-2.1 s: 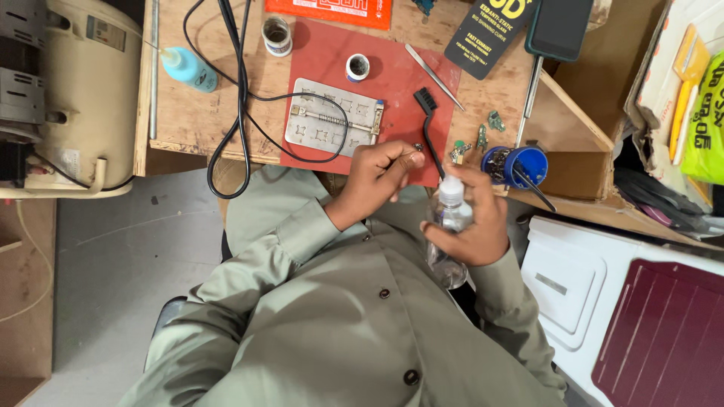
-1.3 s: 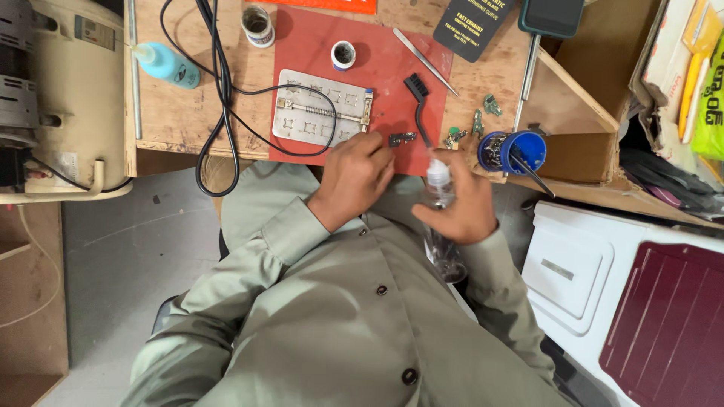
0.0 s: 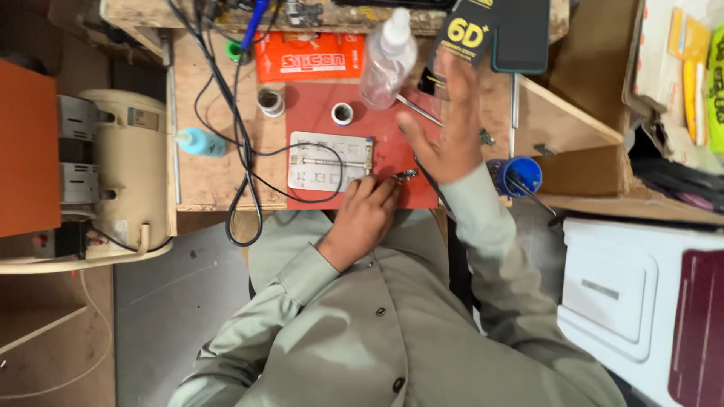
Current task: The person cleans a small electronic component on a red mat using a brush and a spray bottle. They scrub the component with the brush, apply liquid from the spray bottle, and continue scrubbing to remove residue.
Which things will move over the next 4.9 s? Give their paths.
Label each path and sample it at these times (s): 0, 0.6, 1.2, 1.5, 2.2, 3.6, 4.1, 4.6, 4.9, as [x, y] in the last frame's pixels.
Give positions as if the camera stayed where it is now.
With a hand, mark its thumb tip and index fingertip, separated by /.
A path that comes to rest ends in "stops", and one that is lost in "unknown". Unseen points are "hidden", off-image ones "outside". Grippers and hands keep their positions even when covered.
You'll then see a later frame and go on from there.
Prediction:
black cleaning brush: hidden [435, 164] [426, 182] [428, 183] [410, 176] [416, 174] [414, 181] [406, 158] [410, 184]
right hand: [405, 113]/[447, 64] [436, 180]/[441, 169] [419, 185]/[421, 169] [419, 180]/[423, 173] [410, 181]/[413, 173] [417, 176]/[419, 177] [411, 185]/[414, 176] [405, 173]/[413, 155] [409, 207]/[417, 178]

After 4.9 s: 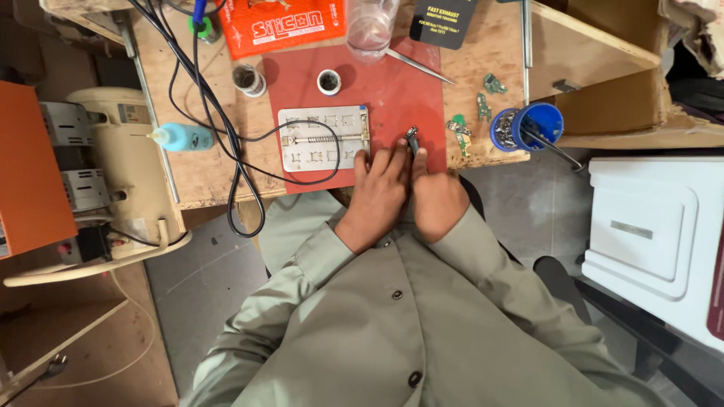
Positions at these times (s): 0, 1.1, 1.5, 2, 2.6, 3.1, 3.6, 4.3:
black cleaning brush: [416, 154] [412, 133] [410, 120] [411, 126] [410, 112] [416, 132] [411, 103] [422, 130]
left hand: [400, 182]/[407, 149] [401, 180]/[403, 150] [393, 185]/[400, 145] [400, 181]/[405, 142] [402, 178]/[403, 147] [402, 177]/[408, 134] [400, 177]/[404, 144] [397, 179]/[401, 140]
right hand: [417, 178]/[423, 145] [416, 148]/[412, 123] [409, 142]/[412, 122] [412, 134]/[415, 127] [409, 122]/[413, 116] [418, 140]/[417, 118] [409, 128]/[416, 100] [419, 130]/[416, 117]

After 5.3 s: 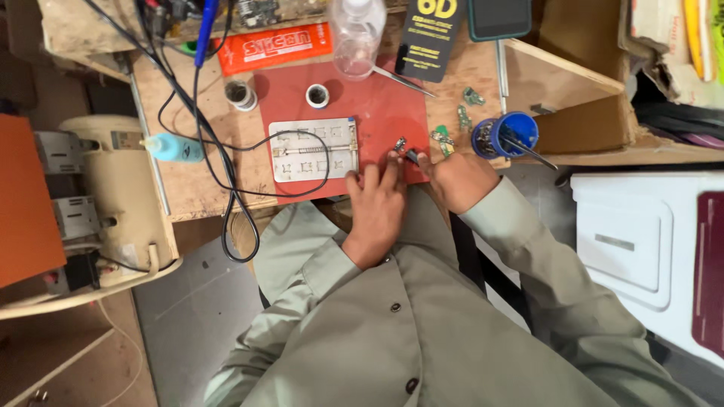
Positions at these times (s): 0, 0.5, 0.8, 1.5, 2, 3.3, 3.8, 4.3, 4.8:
black cleaning brush: [423, 163] [394, 124] [467, 130] [431, 151] [433, 144] [401, 148] [398, 146] [415, 169] [416, 164]
small circuit board: [399, 146] [401, 155] [403, 160] [402, 151] [401, 144] [386, 150] stops
left hand: [396, 187]/[396, 159] [398, 189]/[398, 171] [400, 189]/[402, 170] [394, 178]/[401, 160] [388, 152]/[389, 151] [401, 188]/[394, 168] [394, 188]/[388, 161] [392, 191]/[390, 168] [393, 191]/[390, 173]
right hand: [422, 167]/[414, 151] [398, 138]/[399, 131] [461, 134]/[461, 110] [424, 151]/[425, 124] [430, 148]/[426, 128] [406, 160]/[395, 134] [405, 155]/[394, 125] [419, 175]/[403, 148] [421, 172]/[405, 145]

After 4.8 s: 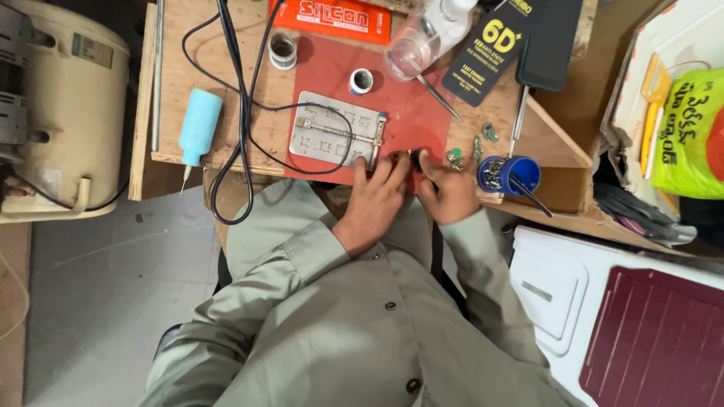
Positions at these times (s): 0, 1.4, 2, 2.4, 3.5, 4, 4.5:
black cleaning brush: [425, 173] [457, 170] [463, 165] [432, 184] [413, 182] [407, 164] [412, 165]
left hand: [398, 192]/[399, 174] [394, 167]/[403, 151] [398, 166]/[404, 160] [393, 188]/[403, 165] [388, 195]/[393, 171] [388, 201]/[392, 177] [388, 199]/[392, 177]
right hand: [426, 182]/[421, 153] [463, 166]/[464, 142] [469, 156]/[479, 129] [432, 187]/[427, 157] [415, 191]/[406, 160] [412, 172]/[404, 142] [419, 174]/[412, 142]

